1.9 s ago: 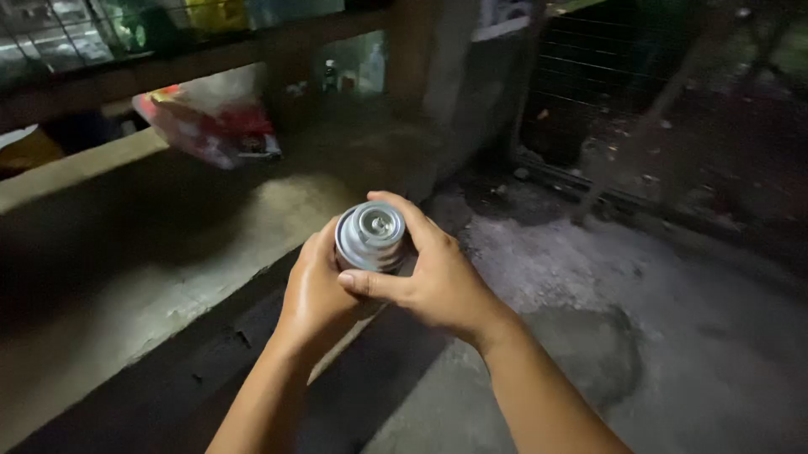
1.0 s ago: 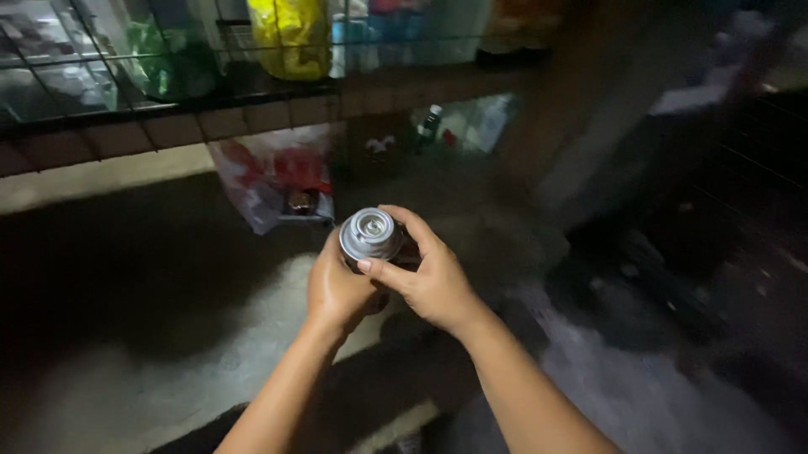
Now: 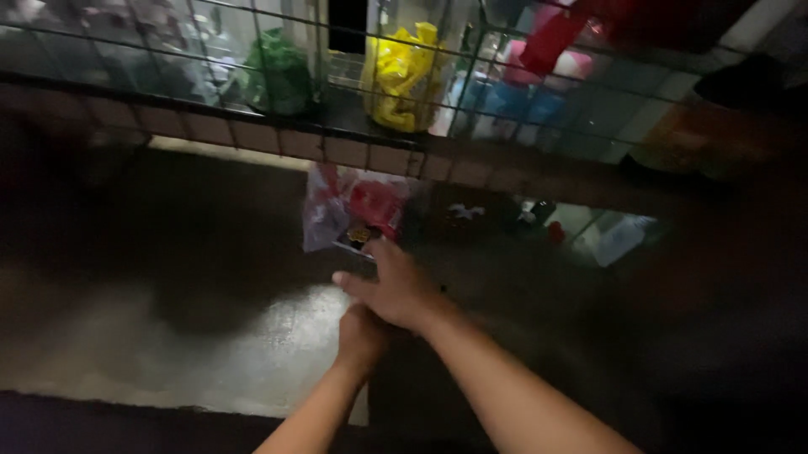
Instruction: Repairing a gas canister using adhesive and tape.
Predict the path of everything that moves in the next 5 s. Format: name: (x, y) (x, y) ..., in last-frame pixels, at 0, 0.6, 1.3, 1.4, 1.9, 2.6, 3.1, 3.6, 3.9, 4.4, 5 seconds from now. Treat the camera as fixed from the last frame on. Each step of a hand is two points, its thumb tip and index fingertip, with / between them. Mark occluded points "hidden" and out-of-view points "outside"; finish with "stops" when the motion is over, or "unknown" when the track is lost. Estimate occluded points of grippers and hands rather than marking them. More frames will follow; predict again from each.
left hand: (408, 318)/(388, 287) (405, 253)/(396, 237) (421, 265)/(410, 261) (417, 265)/(408, 262) (417, 265)/(408, 262) (413, 264)/(401, 269) (415, 265)/(403, 270) (413, 261)/(400, 266) (408, 256)/(396, 252) (200, 386)/(140, 393) outside
right hand: (340, 277)/(365, 254) (362, 286)/(367, 271) (383, 304)/(391, 276) (385, 305)/(394, 278) (375, 295)/(379, 272) (372, 285)/(375, 271) (372, 279)/(363, 268) (393, 259)/(376, 254) (386, 247)/(374, 248) (172, 439)/(146, 395) outside

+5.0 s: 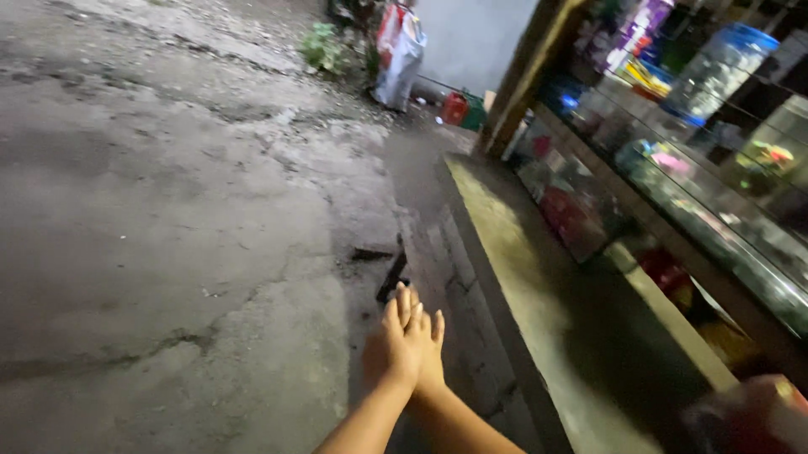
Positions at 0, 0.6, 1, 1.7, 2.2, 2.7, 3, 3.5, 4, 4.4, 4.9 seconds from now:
left hand: (422, 308)/(404, 307) (397, 236)/(386, 234) (397, 202)/(386, 192) (367, 199)/(357, 199) (337, 194)/(325, 187) (333, 169)/(322, 161) (332, 188)/(322, 177) stops
right hand: (389, 336)/(398, 299) (370, 270)/(380, 232) (369, 236)/(381, 199) (344, 235)/(353, 198) (319, 234)/(323, 194) (307, 210)/(319, 164) (309, 229)/(320, 187) (306, 233)/(315, 190) (309, 235)/(321, 191) (313, 236)/(319, 195) (307, 232)/(320, 190)

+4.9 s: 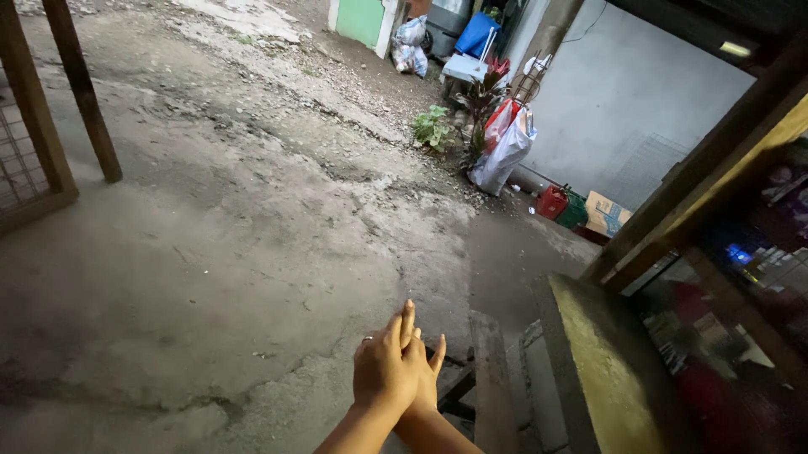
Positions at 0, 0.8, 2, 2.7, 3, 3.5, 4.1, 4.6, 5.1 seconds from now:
left hand: (417, 334)/(404, 313) (414, 329)/(401, 307) (417, 331)/(404, 307) (434, 330)/(424, 304) (429, 327)/(419, 310) (424, 322)/(421, 291) (432, 283)/(446, 272) (465, 268)/(446, 196) (440, 260)/(437, 212)
right hand: (372, 369)/(401, 319) (373, 368)/(395, 317) (376, 366)/(400, 319) (391, 362)/(421, 317) (385, 367)/(413, 317) (381, 350)/(407, 310) (371, 311)/(400, 248) (380, 284)/(400, 228) (365, 263)/(386, 196)

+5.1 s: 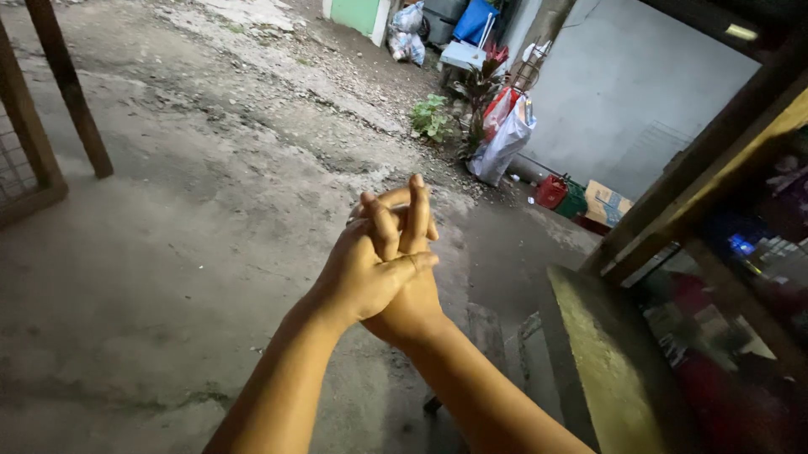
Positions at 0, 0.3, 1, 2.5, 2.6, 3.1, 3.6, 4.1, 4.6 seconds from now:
left hand: (434, 256)/(432, 205) (431, 249)/(419, 195) (420, 249)/(429, 226) (378, 199)/(382, 197) (375, 194)/(380, 196) (405, 224)/(408, 137) (374, 198)/(394, 150) (308, 186)/(375, 153) (283, 187)/(302, 135)
right hand: (357, 258)/(378, 188) (353, 259)/(376, 191) (350, 288)/(368, 233) (288, 292)/(303, 177) (289, 284)/(307, 176) (344, 209)/(325, 130) (396, 221)/(345, 137) (261, 375)/(241, 164) (207, 284)/(278, 135)

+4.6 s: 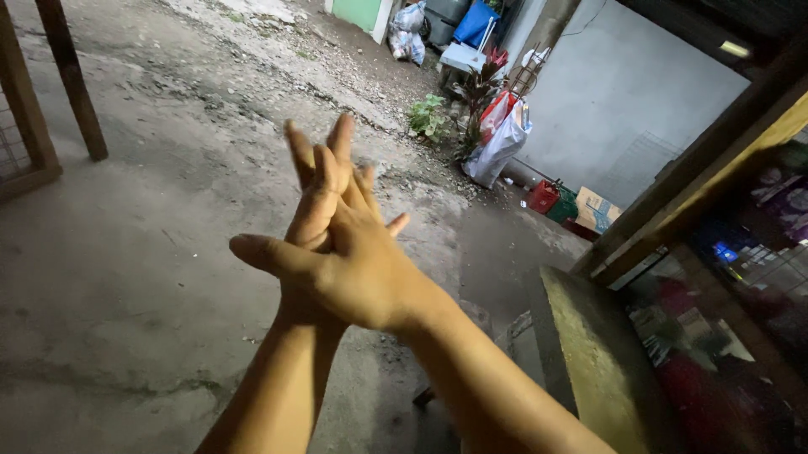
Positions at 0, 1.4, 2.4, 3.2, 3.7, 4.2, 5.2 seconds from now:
left hand: (310, 171)/(322, 123) (319, 161)/(371, 135) (343, 193)/(366, 164) (344, 206)/(348, 170) (338, 202)/(344, 168) (326, 166)/(356, 139) (325, 175)/(338, 138)
right hand: (237, 261)/(302, 121) (248, 261)/(303, 141) (280, 254)/(326, 175) (280, 255)/(325, 177) (283, 237)/(311, 166) (268, 224)/(287, 146) (263, 231)/(309, 134)

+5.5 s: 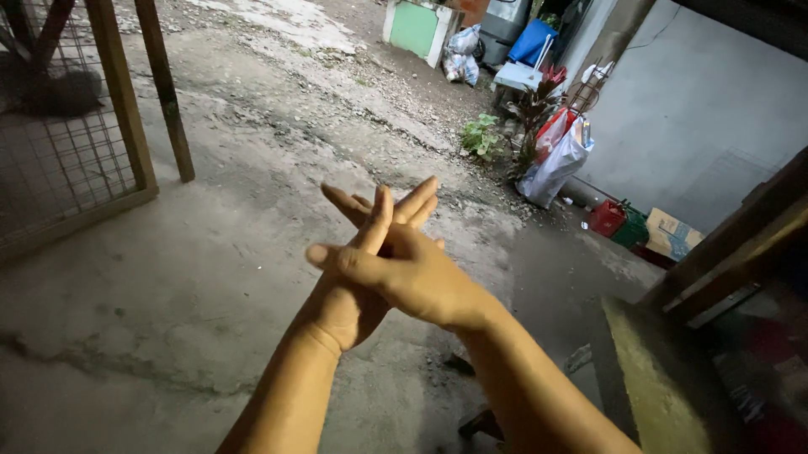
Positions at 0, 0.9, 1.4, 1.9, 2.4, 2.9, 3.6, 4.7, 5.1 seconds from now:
left hand: (373, 196)/(428, 171) (363, 198)/(403, 165) (354, 195)/(383, 166) (396, 215)/(424, 186) (520, 295)/(537, 263) (642, 418)/(619, 385) outside unknown
right hand: (327, 257)/(339, 190) (321, 249)/(361, 156) (297, 238)/(363, 136) (328, 322)/(346, 191) (433, 343)/(465, 251) (534, 406)/(570, 346) outside outside outside

